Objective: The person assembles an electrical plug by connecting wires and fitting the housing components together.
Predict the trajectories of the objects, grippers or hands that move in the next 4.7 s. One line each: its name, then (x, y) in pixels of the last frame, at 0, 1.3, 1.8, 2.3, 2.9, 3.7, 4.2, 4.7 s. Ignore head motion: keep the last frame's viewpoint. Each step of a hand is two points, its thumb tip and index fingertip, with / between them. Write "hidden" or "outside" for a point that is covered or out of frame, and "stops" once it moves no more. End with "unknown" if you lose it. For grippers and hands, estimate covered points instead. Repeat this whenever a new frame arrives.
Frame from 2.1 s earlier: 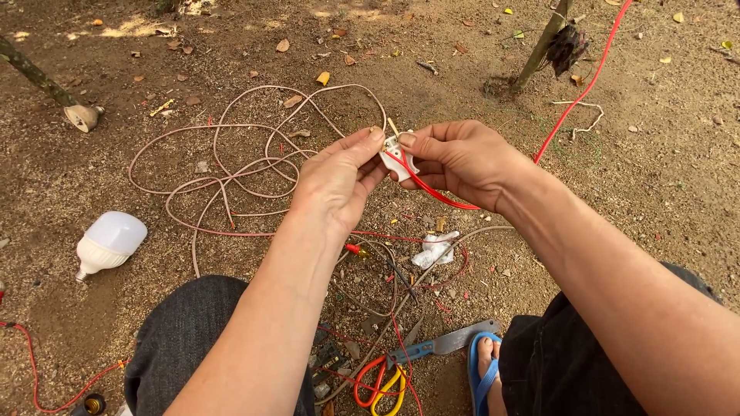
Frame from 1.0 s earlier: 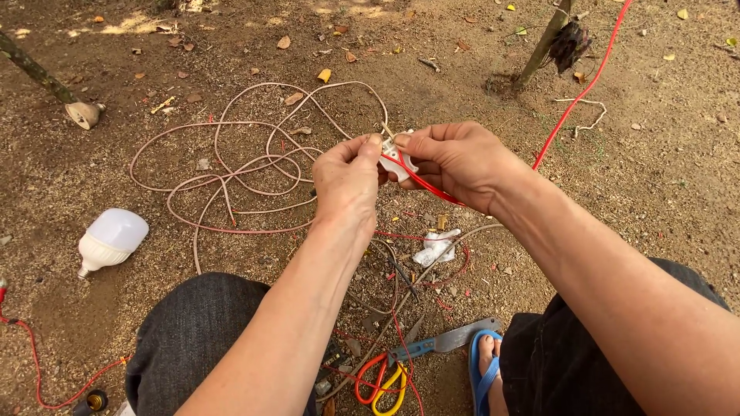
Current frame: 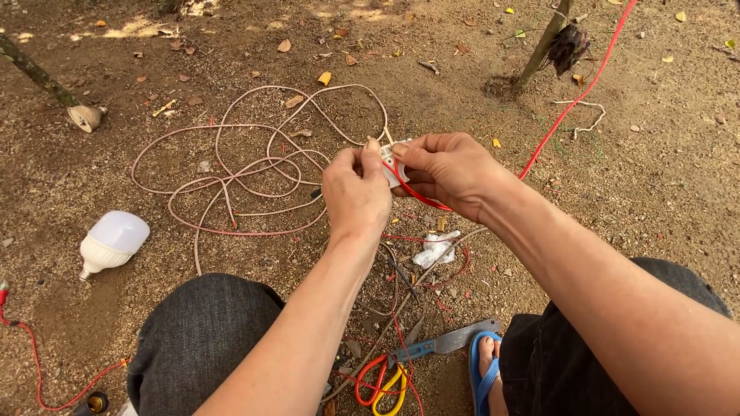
white two-pin plug body: (393, 165) (393, 155) (395, 141) (392, 143) (391, 152) (390, 153) stops
white plug cover: hidden hidden (408, 115) (406, 118) (405, 121) (408, 120) (406, 128) (405, 130)
red electrical cable: (541, 144) (528, 141) (526, 135) (524, 137) (522, 145) (523, 142) (525, 138) (534, 136)
left hand: (371, 142)/(383, 161) (378, 127)/(372, 131) (383, 127)/(373, 126) (375, 127)/(376, 119) (377, 139)/(382, 135) (377, 145)/(384, 138) (381, 149)/(384, 146) (377, 146)/(378, 146)
right hand: (395, 145)/(398, 157) (399, 128)/(397, 144) (404, 117)/(401, 130) (400, 120)/(395, 132) (396, 131)/(396, 140) stops

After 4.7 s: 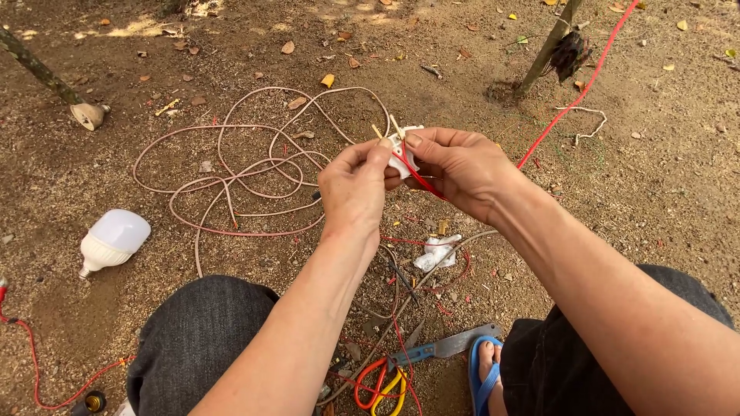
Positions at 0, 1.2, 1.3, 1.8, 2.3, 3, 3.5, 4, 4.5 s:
white two-pin plug body: (400, 156) (412, 161) (413, 160) (404, 147) (404, 158) (409, 115) (403, 158) (407, 176) (407, 180)
white plug cover: (412, 129) hidden hidden (417, 111) (416, 125) (416, 84) (414, 123) hidden hidden
red electrical cable: (541, 138) (549, 139) (549, 137) (536, 119) (545, 137) (527, 92) (546, 132) (554, 147) (549, 149)
left hand: (384, 145)/(385, 145) (393, 149)/(391, 152) (395, 147)/(393, 150) (395, 139)/(393, 134) (388, 149)/(390, 147) (412, 124)/(410, 108) (390, 154)/(394, 149) (390, 169)/(393, 174) (388, 173)/(389, 179)
right hand: (403, 131)/(402, 138) (408, 137)/(413, 148) (409, 137)/(414, 147) (405, 127)/(406, 131) (401, 140)/(404, 140) (421, 114)/(410, 104) (404, 141)/(404, 143) (403, 160)/(408, 163) (402, 165)/(407, 167)

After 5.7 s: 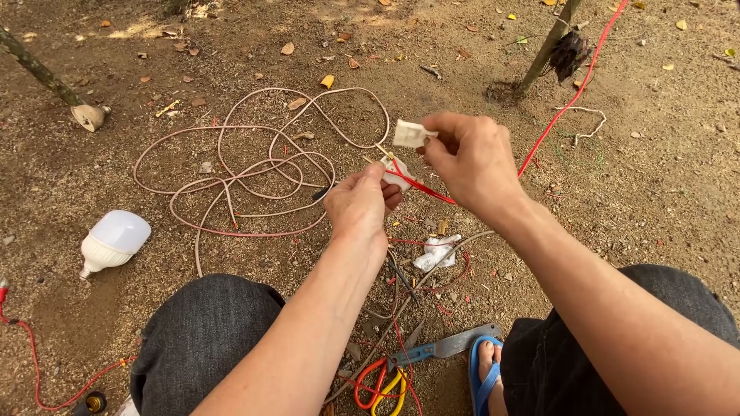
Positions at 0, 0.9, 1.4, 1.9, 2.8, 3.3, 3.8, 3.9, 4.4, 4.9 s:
white two-pin plug body: (397, 172) (387, 170) (386, 165) (389, 163) (388, 165) (384, 163) (412, 123) (413, 123) (405, 133) (383, 144)
white plug cover: (410, 134) (387, 151) (387, 154) (390, 153) (390, 158) (387, 160) (414, 130) (414, 130) (406, 139) (384, 150)
red electrical cable: (540, 141) (523, 150) (522, 151) (524, 149) (525, 152) (530, 152) (510, 89) (530, 92) (533, 113) (521, 132)
left hand: (379, 168)/(381, 176) (371, 162)/(373, 169) (370, 157)/(374, 162) (372, 158)/(373, 162) (371, 162)/(376, 163) (374, 154)/(371, 165) (410, 133)/(405, 113) (408, 134)/(404, 112) (412, 142)/(397, 121) (411, 140)/(381, 128)
right hand: (435, 145)/(417, 131) (401, 165)/(385, 143) (393, 174)/(382, 145) (393, 170)/(386, 143) (404, 176)/(391, 156) (396, 165)/(391, 143) (409, 146)/(409, 124) (410, 146)/(407, 125) (408, 154)/(414, 135) (392, 162)/(398, 142)

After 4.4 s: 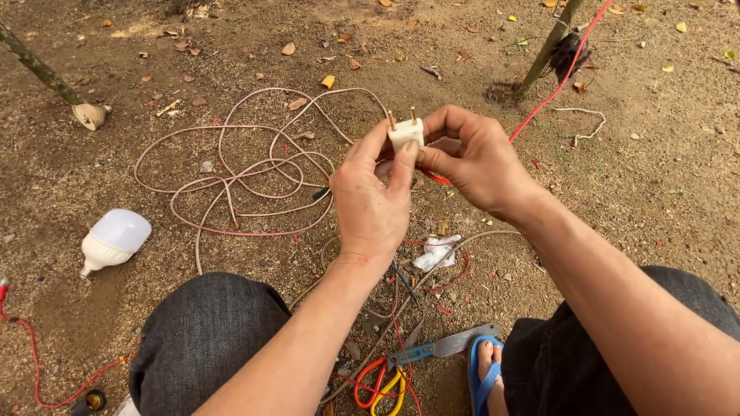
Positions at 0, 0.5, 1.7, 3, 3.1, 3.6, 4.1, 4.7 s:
white two-pin plug body: (406, 133) (384, 143) (378, 158) (387, 135) (389, 135) (390, 140) (387, 145) (392, 148)
white plug cover: (407, 139) (385, 149) (379, 155) (390, 137) (393, 137) (393, 142) (389, 147) (396, 146)
red electrical cable: (534, 113) (522, 132) (530, 143) (510, 123) (500, 110) (498, 117) (509, 105) (506, 106)
left hand: (413, 142)/(399, 120) (412, 139)/(383, 127) (361, 146)/(368, 166) (402, 135)/(397, 150) (408, 134)/(401, 151) (404, 140)/(396, 142) (398, 146)/(397, 151) (399, 156)/(401, 152)
right hand: (409, 154)/(415, 134) (393, 161)/(399, 141) (410, 137)/(393, 177) (384, 177)/(387, 173) (390, 176)/(394, 173) (394, 178)/(395, 175) (388, 138)/(378, 131) (383, 151)/(379, 132)

